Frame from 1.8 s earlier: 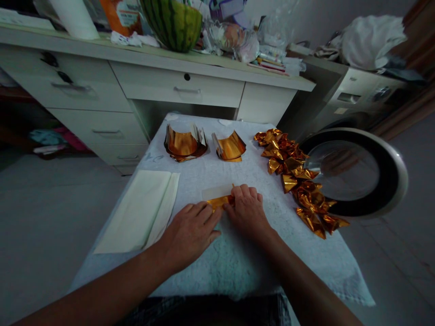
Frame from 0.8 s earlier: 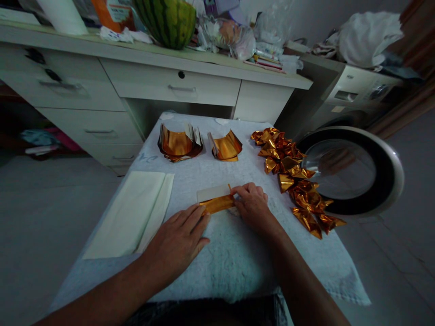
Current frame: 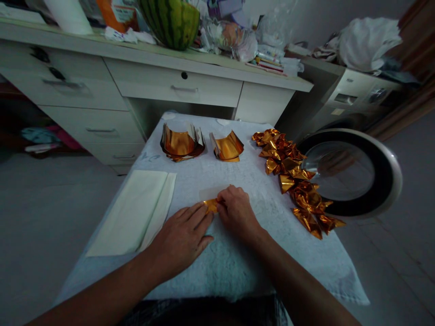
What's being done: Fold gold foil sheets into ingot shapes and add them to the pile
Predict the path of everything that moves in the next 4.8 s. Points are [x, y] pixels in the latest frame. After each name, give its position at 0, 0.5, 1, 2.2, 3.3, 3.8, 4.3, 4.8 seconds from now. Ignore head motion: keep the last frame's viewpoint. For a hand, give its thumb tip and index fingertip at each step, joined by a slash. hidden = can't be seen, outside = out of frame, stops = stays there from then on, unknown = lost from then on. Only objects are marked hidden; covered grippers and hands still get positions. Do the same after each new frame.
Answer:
gold foil sheet with white backing: [211, 201] [212, 201] [218, 196] [221, 198] [221, 197] [223, 198] [223, 198] [223, 189]
left hand: [208, 231]/[212, 214] [206, 225]/[209, 218] [210, 215]/[218, 210] [218, 210]/[222, 208] [218, 209]/[220, 209] [219, 207]/[220, 209] [218, 208]/[220, 210] [217, 203]/[221, 196]
right hand: [219, 203]/[218, 203] [214, 207]/[219, 201] [235, 203]/[233, 191] [231, 197]/[232, 194] [232, 195]/[231, 194] [233, 198]/[232, 193] [232, 199]/[231, 190] [234, 190]/[239, 185]

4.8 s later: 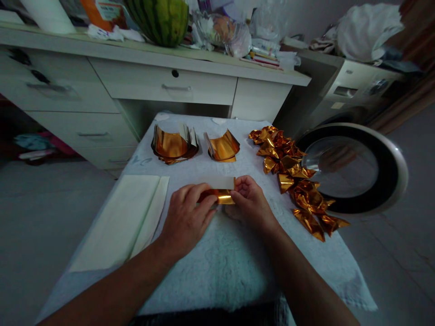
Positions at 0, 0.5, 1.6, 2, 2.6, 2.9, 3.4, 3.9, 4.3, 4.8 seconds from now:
gold foil sheet with white backing: [219, 192] [213, 190] [210, 200] [215, 200] stops
left hand: [212, 207]/[216, 199] [204, 190]/[200, 178] [201, 198]/[207, 193] [216, 218]/[217, 211] [214, 206]/[215, 213] [213, 206]/[213, 214] [212, 206]/[213, 213] [211, 206]/[212, 213] [210, 206]/[213, 210] [213, 208]/[223, 204]
right hand: [230, 192]/[235, 186] [230, 192]/[235, 183] [221, 210]/[216, 212] [226, 210]/[223, 210] [228, 207]/[226, 208] [226, 204]/[226, 207] [226, 204]/[227, 207] [227, 202]/[228, 206] [225, 203]/[227, 206] [226, 203]/[228, 198]

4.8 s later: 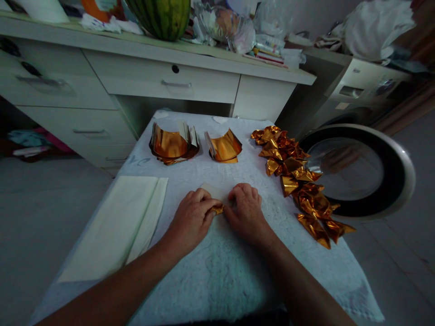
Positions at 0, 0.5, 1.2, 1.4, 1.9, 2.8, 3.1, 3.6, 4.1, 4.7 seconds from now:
gold foil sheet with white backing: [216, 201] [217, 202] [218, 203] [218, 202] [218, 202] [214, 200] [212, 196] [216, 191] [222, 195] [219, 206]
left hand: [213, 211]/[224, 206] [215, 210]/[225, 207] [214, 210]/[224, 207] [212, 210]/[224, 206] [212, 211]/[224, 207] [201, 202]/[204, 179] [201, 198]/[204, 176] [209, 199]/[205, 184] [200, 209]/[213, 192] [211, 219]/[217, 223]
right hand: [227, 206]/[229, 200] [228, 204]/[230, 192] [231, 205]/[231, 189] [221, 206]/[230, 189] [236, 208]/[229, 186] [226, 208]/[229, 191] [230, 201]/[239, 179] [232, 194]/[235, 185] [235, 192]/[239, 191] [229, 200]/[226, 196]

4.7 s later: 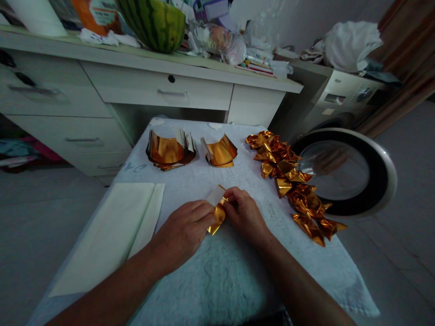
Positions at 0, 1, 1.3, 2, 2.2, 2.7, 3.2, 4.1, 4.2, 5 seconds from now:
left hand: [208, 223]/[215, 228] [206, 224]/[210, 228] [206, 224]/[208, 226] [208, 224]/[210, 225] [210, 222]/[209, 226] [207, 221]/[205, 226] [203, 220]/[205, 226] [201, 222]/[215, 216] stops
right hand: [226, 204]/[223, 200] [222, 232]/[217, 224] [220, 223]/[219, 226] [216, 222]/[215, 227] [218, 219]/[218, 226] [219, 218]/[220, 222] [220, 218]/[221, 221] [219, 216]/[219, 215] [217, 217]/[219, 214] [222, 218]/[216, 203]

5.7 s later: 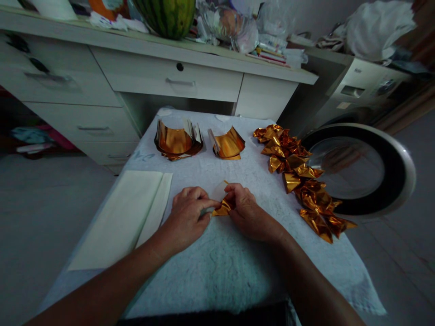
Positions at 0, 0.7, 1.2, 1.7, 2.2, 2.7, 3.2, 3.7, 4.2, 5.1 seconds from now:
gold foil sheet with white backing: [220, 202] [222, 201] [222, 193] [219, 190] [216, 193] [220, 188] [216, 191] [214, 193] [213, 197] [214, 198]
left hand: [206, 213]/[222, 207] [216, 208]/[219, 195] [215, 206]/[211, 177] [207, 187]/[201, 171] [205, 187]/[200, 187] [215, 197]/[215, 178] [211, 194]/[212, 175] [208, 195]/[217, 183] [206, 198]/[217, 188] [211, 205]/[221, 194]
right hand: [237, 212]/[225, 194] [231, 193]/[231, 188] [233, 191]/[233, 181] [229, 204]/[231, 182] [224, 204]/[227, 190] [225, 197]/[233, 186] [232, 209]/[233, 182] [227, 208]/[220, 212] [218, 210]/[215, 214] [219, 211]/[218, 211]

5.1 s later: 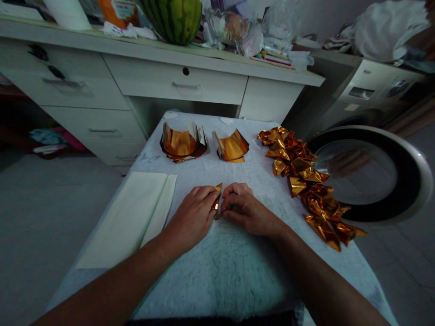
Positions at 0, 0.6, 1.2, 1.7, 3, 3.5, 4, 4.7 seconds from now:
left hand: [214, 207]/[224, 197] [211, 210]/[216, 213] [214, 213]/[217, 213] [213, 214]/[216, 214] [217, 213]/[217, 212] [215, 215]/[217, 213] [215, 215]/[218, 212] [214, 215]/[218, 216]
right hand: [223, 214]/[221, 214] [220, 210]/[222, 209] [221, 210]/[222, 210] [220, 209]/[225, 208] [222, 208]/[224, 208] [223, 207]/[224, 209] [222, 209]/[226, 202] [230, 194]/[221, 181]

